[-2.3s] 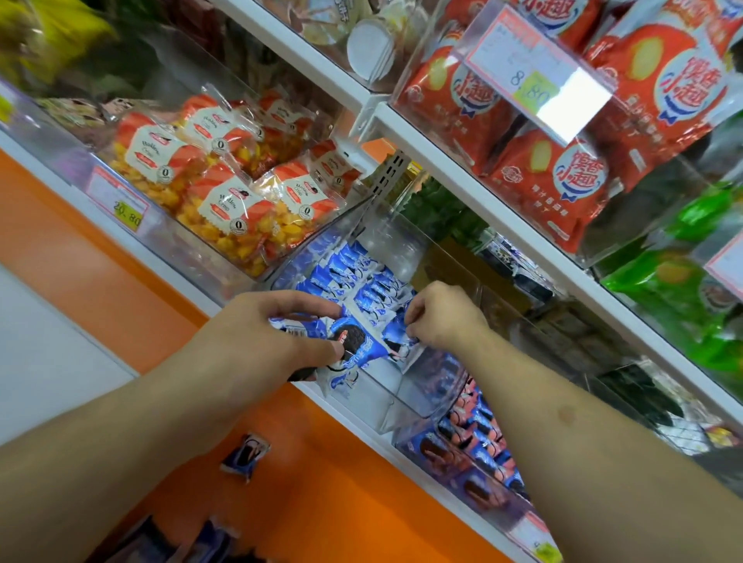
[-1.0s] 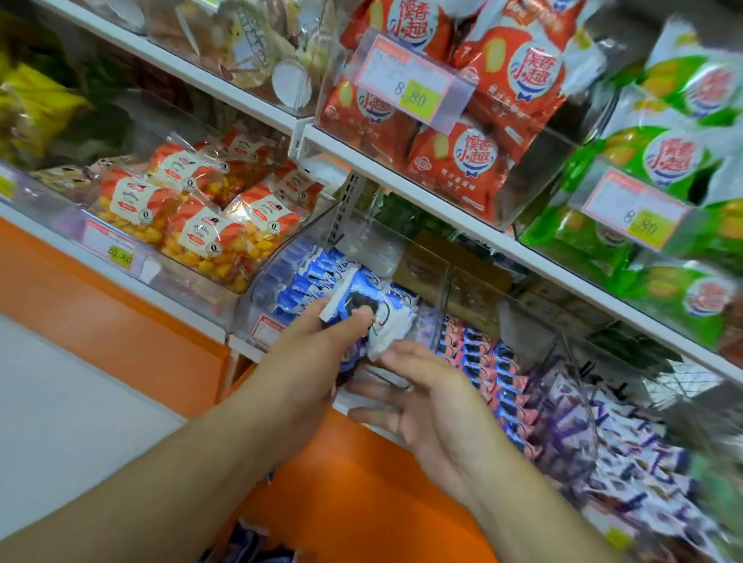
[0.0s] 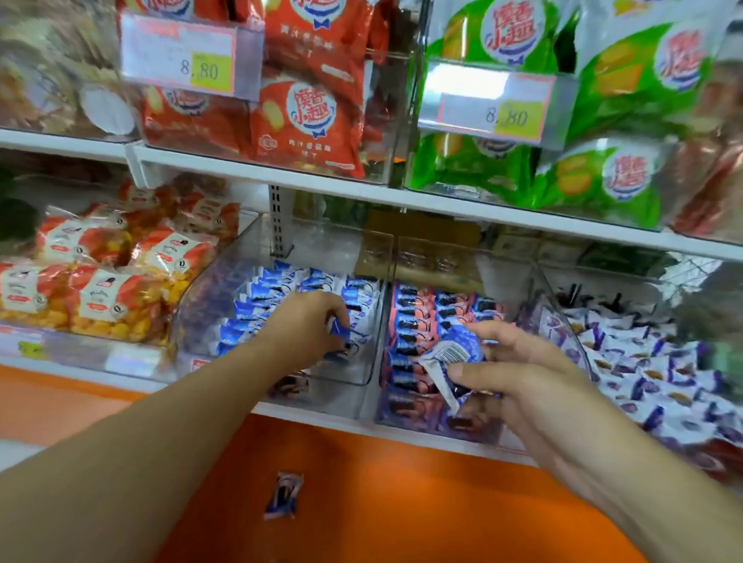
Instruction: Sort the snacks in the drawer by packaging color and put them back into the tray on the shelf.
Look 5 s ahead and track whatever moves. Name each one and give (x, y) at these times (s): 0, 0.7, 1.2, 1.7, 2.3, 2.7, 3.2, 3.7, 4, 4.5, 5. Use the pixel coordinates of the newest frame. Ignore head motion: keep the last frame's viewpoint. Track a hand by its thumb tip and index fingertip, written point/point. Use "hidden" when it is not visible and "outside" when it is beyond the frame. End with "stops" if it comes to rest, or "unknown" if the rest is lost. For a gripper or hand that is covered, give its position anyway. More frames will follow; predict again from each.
blue and white Oreo packet: (450, 362) (427, 359) (387, 371) (387, 351) (359, 340) (323, 334) (347, 359) stops
left hand: (345, 342)/(347, 325) (384, 318)/(388, 340) (387, 402)/(381, 358) (370, 375)/(373, 328) (356, 378)/(337, 341) (327, 344)/(318, 315) (345, 357)/(344, 341) (340, 356)/(347, 333) (341, 360)/(347, 331) (304, 507)/(309, 487) outside/(323, 560)
right hand: (449, 378)/(447, 341) (414, 377)/(434, 328) (410, 357)/(412, 349) (410, 370)/(415, 328) (376, 367)/(378, 341) (391, 329)/(378, 301) (384, 337)/(374, 302) (387, 343)/(374, 310) (385, 345)/(373, 310) (362, 515)/(337, 505) outside

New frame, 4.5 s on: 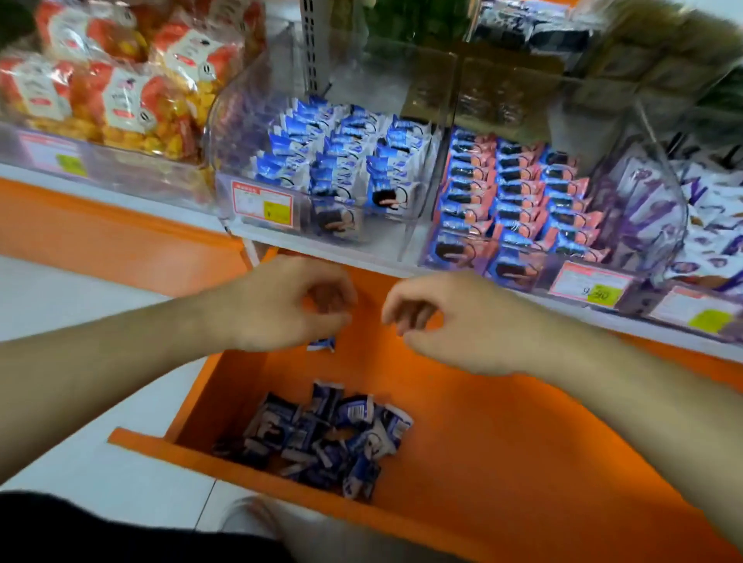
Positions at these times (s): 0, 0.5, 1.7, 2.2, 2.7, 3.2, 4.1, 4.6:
blue and white Oreo packet: hidden hidden (419, 320) (361, 126) (348, 71) (389, 184) (379, 203) (379, 203)
blue and white Oreo packet: hidden hidden hidden hidden hidden hidden (337, 122) (312, 121)
blue and white Oreo packet: hidden hidden (353, 167) (281, 86) (269, 105) (258, 124) hidden hidden
blue and white Oreo packet: hidden hidden (437, 268) (390, 94) (392, 109) (394, 122) stops
left hand: (351, 321)/(356, 307) (355, 427)/(359, 382) (377, 185)/(348, 166) (303, 108)/(280, 80) (325, 60)/(326, 66) (374, 181)/(376, 160) (348, 146)/(350, 103) (323, 132)/(322, 108)
right hand: (406, 333)/(382, 323) (352, 452)/(366, 394) (420, 278)/(426, 232) (369, 91)/(374, 52) (366, 83)/(366, 39) (426, 117)/(415, 101) (433, 142)/(418, 118) (433, 138)/(410, 121)

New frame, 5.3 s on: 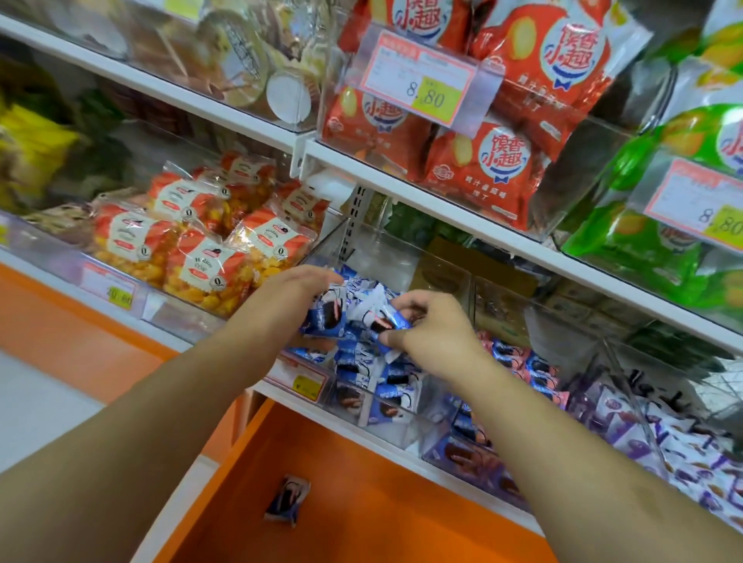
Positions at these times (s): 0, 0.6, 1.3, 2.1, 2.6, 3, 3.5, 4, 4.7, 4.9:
blue and white Oreo packet: (381, 319) (391, 408) (389, 417) (400, 393) (397, 394) (397, 394) (397, 394) hidden hidden hidden
blue and white Oreo packet: (329, 311) (334, 310) (329, 316) (327, 315) (343, 324) (372, 320) (376, 323) (392, 393) (384, 420) (384, 420)
left hand: (333, 283)/(347, 280) (341, 296)/(332, 282) (354, 298)/(339, 293) (354, 299)/(342, 294) (363, 305)/(349, 296) (383, 307)/(376, 312) (375, 326)/(370, 319) (350, 313)/(352, 320) (372, 346)/(351, 305) (372, 346)/(362, 316)
right hand: (381, 340)/(389, 314) (393, 393)/(382, 373) (392, 416)/(398, 393) (398, 397)/(403, 371) (405, 347)/(387, 335) (382, 320)/(368, 275) (392, 331)/(380, 300) (406, 396)/(412, 380) (380, 331)/(374, 314) (372, 341)/(382, 328)

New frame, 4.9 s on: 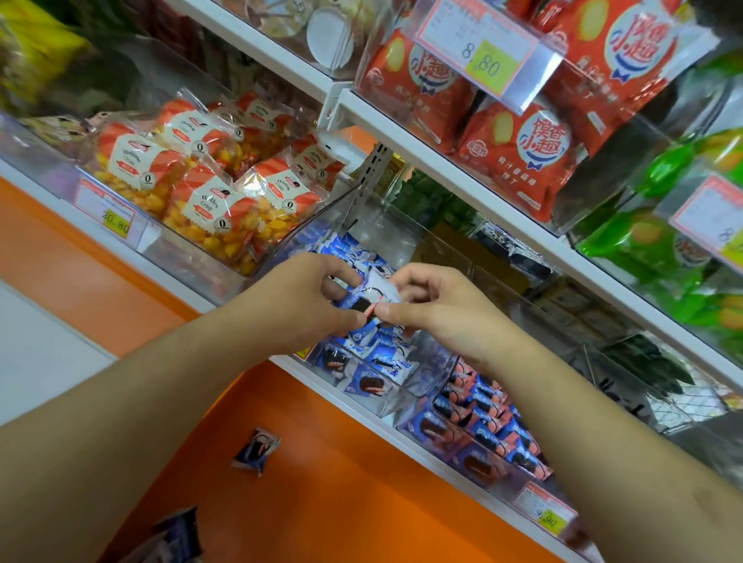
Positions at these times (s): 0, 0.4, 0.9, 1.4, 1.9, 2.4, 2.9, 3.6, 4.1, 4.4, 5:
blue and white Oreo packet: (369, 300) (367, 328) (342, 344) (340, 359) (342, 363) (343, 366) (340, 365) stops
left hand: (372, 313)/(366, 283) (362, 322)/(366, 299) (339, 309)/(355, 318) (349, 328)/(326, 343) (354, 339)/(332, 353) (351, 339)/(336, 354) (347, 343)/(354, 352) (336, 342)/(351, 346) (345, 360)/(355, 340) (344, 357)/(356, 339) (336, 349)/(350, 331)
right hand: (372, 308)/(382, 298) (378, 323)/(379, 318) (358, 349)/(360, 347) (375, 374)/(379, 363) (385, 376)/(391, 374) (391, 371)/(395, 367) (360, 350)/(358, 345) (353, 357)/(353, 345) (372, 358)/(379, 345) (382, 370)/(384, 364) (354, 287)/(346, 281)

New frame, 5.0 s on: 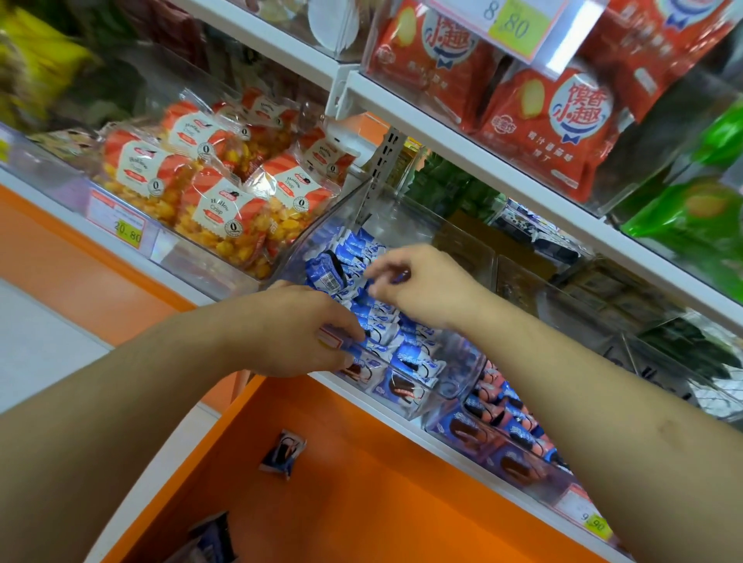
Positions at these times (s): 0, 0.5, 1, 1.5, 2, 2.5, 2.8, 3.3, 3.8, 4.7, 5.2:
blue and white Oreo packet: (326, 274) (363, 260) (427, 313) (455, 303) (422, 345) (395, 352) (392, 350) (428, 371) (412, 368) (419, 369) (419, 369)
left hand: (359, 352)/(372, 332) (346, 320)/(360, 310) (411, 304)/(406, 291) (432, 307)/(426, 264) (418, 361)/(419, 341) (374, 319)/(391, 321) (373, 320)/(385, 323) (405, 348)/(413, 345) (399, 338)/(415, 347) (396, 342)/(385, 359) (395, 305)/(400, 314)
right hand: (373, 285)/(365, 279) (350, 268)/(357, 225) (433, 343)/(435, 288) (435, 322)/(458, 297) (425, 375)/(423, 355) (415, 373)/(439, 360) (417, 379)/(444, 355) (440, 351)/(443, 354) (414, 380)/(417, 359) (431, 315)/(431, 302) (427, 306)/(434, 287)

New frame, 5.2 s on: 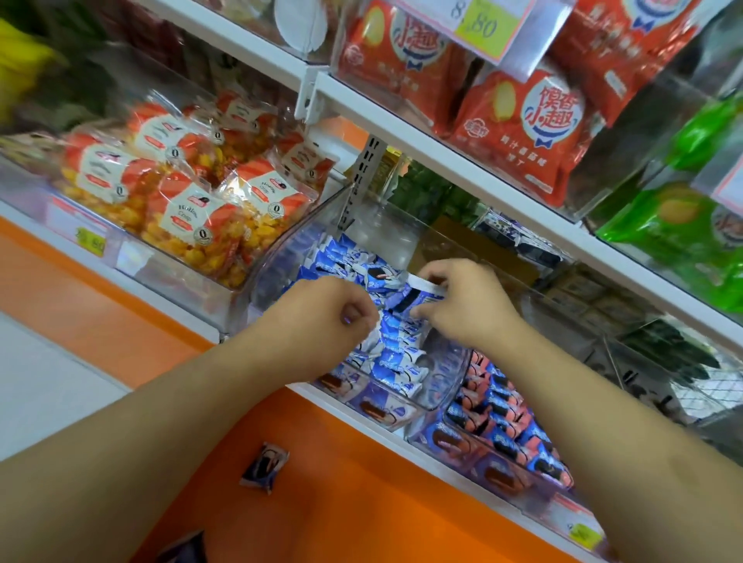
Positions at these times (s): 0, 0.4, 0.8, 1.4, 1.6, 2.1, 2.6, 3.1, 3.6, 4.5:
blue and white Oreo packet: (414, 296) (393, 311) (367, 282) (338, 222) (337, 227) (328, 228) (328, 228) (328, 228) (328, 228) hidden
blue and white Oreo packet: (381, 275) hidden hidden hidden hidden (372, 265) (349, 272) (387, 250) (385, 254) (356, 235)
left hand: (373, 313)/(378, 323) (394, 313)/(394, 293) (348, 291)/(361, 248) (296, 308)/(309, 240) (296, 301)/(311, 236) (307, 287)/(321, 227) (338, 264)/(338, 248) (304, 279)/(309, 213) (305, 291)/(314, 234) (297, 289)/(312, 227)
right hand: (407, 313)/(414, 294) (440, 342)/(401, 288) (371, 295)/(376, 262) (357, 236)/(355, 223) (357, 237)/(356, 219) (370, 277)/(383, 259) (342, 297)/(342, 239) (392, 256)/(394, 234) (395, 263)/(393, 246) (361, 241)/(358, 232)

